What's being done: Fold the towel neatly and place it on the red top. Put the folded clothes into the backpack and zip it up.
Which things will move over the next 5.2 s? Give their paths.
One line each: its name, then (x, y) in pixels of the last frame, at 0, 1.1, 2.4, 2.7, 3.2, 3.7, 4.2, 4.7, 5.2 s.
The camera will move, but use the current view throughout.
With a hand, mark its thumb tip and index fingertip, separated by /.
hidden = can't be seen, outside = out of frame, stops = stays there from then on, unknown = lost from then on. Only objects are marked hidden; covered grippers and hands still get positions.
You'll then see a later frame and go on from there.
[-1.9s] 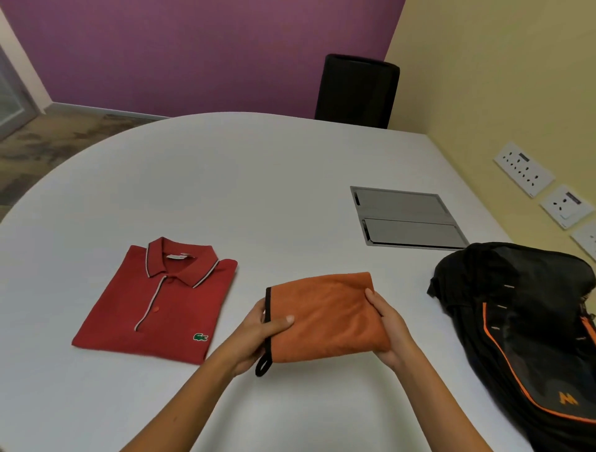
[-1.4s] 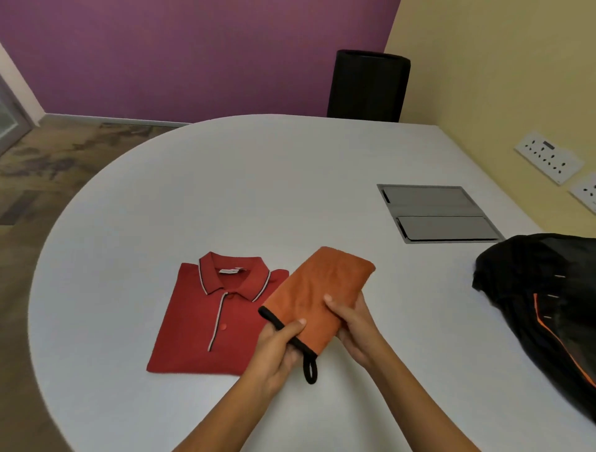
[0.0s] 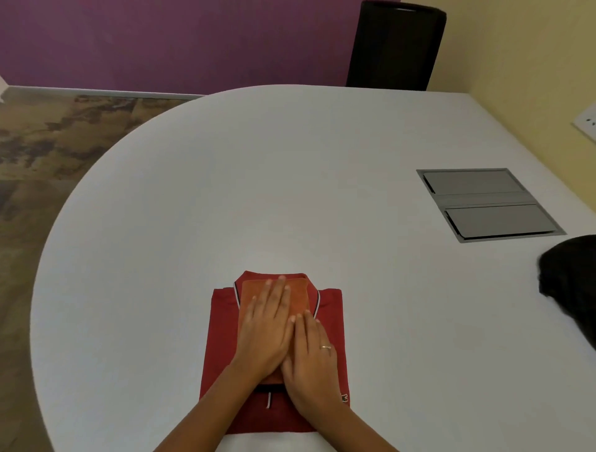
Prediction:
black and orange backpack: (573, 280) (573, 280) (573, 280) outside (593, 340) (540, 351) (484, 352) (435, 346) (419, 339)
left hand: (290, 315)/(284, 287) (298, 326)/(291, 308) (488, 339)/(474, 320) (496, 334)/(479, 321) outside/(566, 319) (542, 322)/(520, 313) (487, 320)/(473, 316) (485, 341)/(473, 326) (569, 373)/(548, 365)
right hand: (284, 347)/(298, 320) (343, 363)/(342, 342) outside outside outside/(583, 352) outside outside (571, 424)/(563, 382) (581, 433)/(559, 400)

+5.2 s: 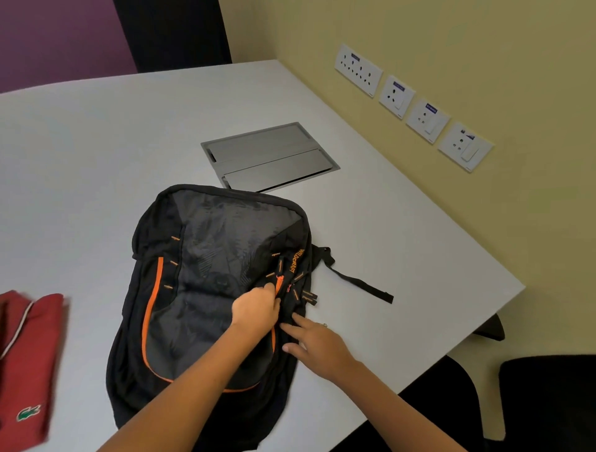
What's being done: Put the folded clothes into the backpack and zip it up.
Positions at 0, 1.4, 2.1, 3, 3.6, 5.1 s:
black and orange backpack: (214, 308) (211, 319) (211, 318) (206, 317) (176, 325) (188, 315)
left hand: (279, 294)/(268, 293) (272, 288)/(270, 299) (261, 388)/(256, 405) (188, 433)/(182, 437) (130, 438)/(134, 441) (116, 240)/(121, 238)
right hand: (282, 345)/(281, 320) (267, 388)/(264, 383) (272, 415)/(262, 404) (284, 368)/(288, 379) (160, 428)/(181, 391) (179, 406)/(185, 393)

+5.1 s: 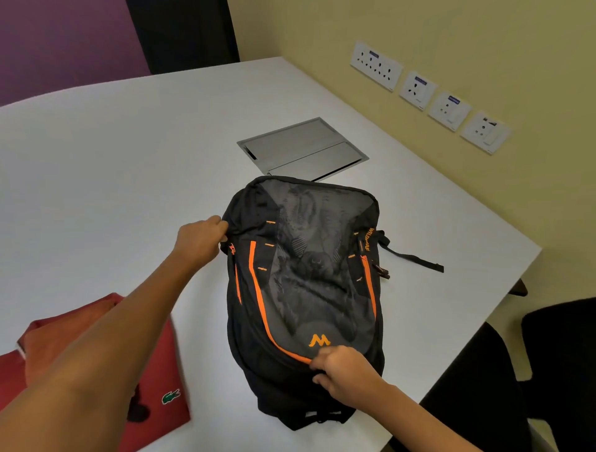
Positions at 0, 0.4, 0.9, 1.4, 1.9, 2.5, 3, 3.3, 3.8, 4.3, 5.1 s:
black and orange backpack: (305, 294) (305, 295) (308, 291) (330, 273) (377, 237) (363, 243) (354, 242) (355, 240) (351, 242) (386, 234) (383, 239)
left hand: (213, 237)/(217, 234) (229, 259)/(228, 247) (254, 381)/(282, 350) (312, 353)/(334, 336) (406, 250)/(424, 231) (357, 227)/(378, 186) (388, 202)/(374, 180) (377, 185)/(365, 176) (307, 173)/(311, 169) (257, 141)/(262, 138) (256, 190)/(267, 142)
right hand: (313, 370)/(309, 362) (312, 378)/(312, 369) (338, 434)/(333, 367) (410, 337)/(399, 328) (508, 190)/(492, 182) (429, 156)/(411, 130) (457, 161)/(405, 150) (390, 162)/(393, 141) (401, 187)/(440, 141) (529, 140)/(493, 122) (416, 209)/(387, 204)

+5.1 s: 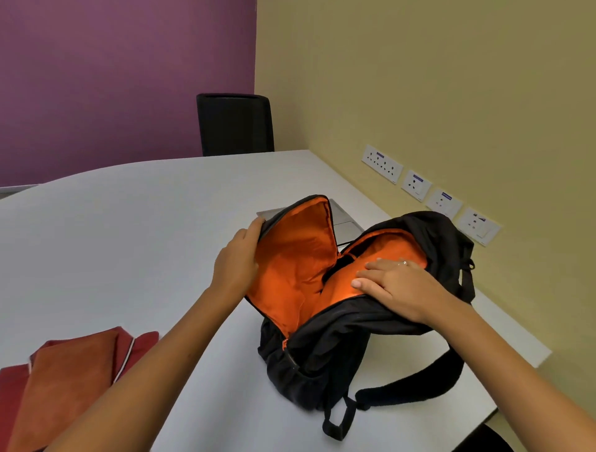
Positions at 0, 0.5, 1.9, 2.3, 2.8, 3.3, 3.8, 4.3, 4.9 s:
orange towel with black trim: (65, 387) (65, 387) outside (26, 381) (34, 371) (52, 360) (42, 383) outside (245, 176)
folded red polo shirt: (74, 396) (74, 396) outside (0, 416) (18, 397) (38, 385) (30, 403) outside (247, 234)
black and orange backpack: (354, 308) (359, 305) (329, 308) (329, 308) (329, 308) (329, 308) (329, 308) (329, 308) (352, 308)
left hand: (246, 251)/(260, 216) (245, 272)/(256, 257) (83, 428)/(77, 416) (77, 435)/(104, 371) (103, 397)/(110, 364) (110, 410)/(109, 389) (93, 412)/(109, 397) (98, 360)/(120, 330) (248, 262)/(225, 227)
right hand: (358, 278)/(351, 275) (354, 311)/(340, 289) outside/(107, 422) outside (146, 352)/(178, 358) (117, 357)/(138, 354) (120, 397)/(125, 369) (144, 339)/(141, 318) (360, 178)/(346, 179)

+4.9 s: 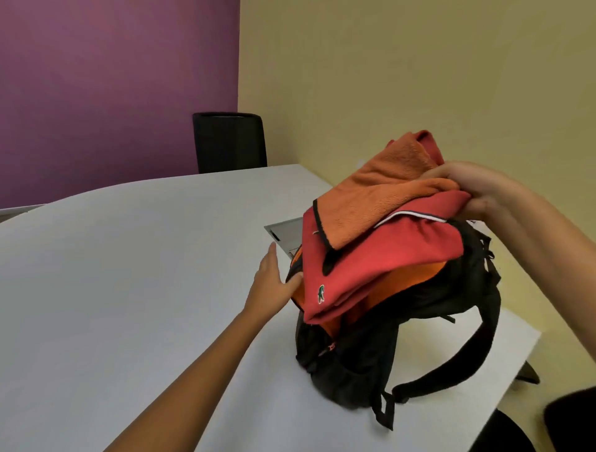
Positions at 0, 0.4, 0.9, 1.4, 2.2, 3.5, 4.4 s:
orange towel with black trim: (377, 194) (442, 212) (408, 217) (373, 255) hidden hidden hidden
folded red polo shirt: (382, 240) (438, 255) (409, 251) (382, 280) hidden hidden hidden
left hand: (307, 270)/(277, 240) (310, 237)/(308, 225) (327, 220)/(332, 224) (341, 222)/(341, 237) (370, 280)/(379, 272) (324, 337)/(325, 342) (395, 280)/(390, 272)
right hand: (419, 191)/(409, 192) (486, 215)/(480, 213) (433, 207)/(430, 205) (391, 244)/(390, 240) (425, 319)/(384, 256) (386, 314)/(373, 286) (392, 272)/(389, 268)

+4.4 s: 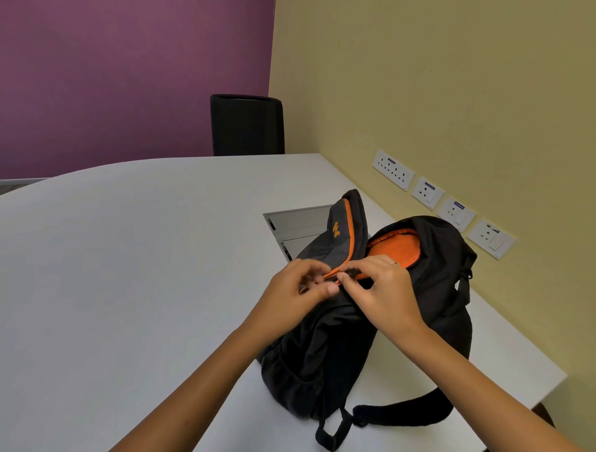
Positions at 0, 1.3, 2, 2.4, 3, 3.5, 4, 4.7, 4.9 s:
black and orange backpack: (359, 308) (354, 311) (289, 315) (272, 319) (271, 316) (276, 316) (277, 316) (249, 324) (229, 327)
left hand: (337, 286)/(337, 276) (310, 312)/(311, 276) (196, 254)/(216, 238) (268, 300)/(269, 276) (248, 278)/(249, 279) (238, 265)/(244, 265) (224, 270)/(235, 270) (217, 281)/(223, 271) (265, 296)/(266, 278)
right hand: (342, 276)/(339, 271) (404, 234)/(402, 231) (336, 315)/(352, 329) (296, 320)/(317, 339) (268, 305)/(281, 304) (327, 266)/(331, 278) (358, 271)/(356, 279) (310, 311)/(306, 320) (285, 325)/(280, 330)

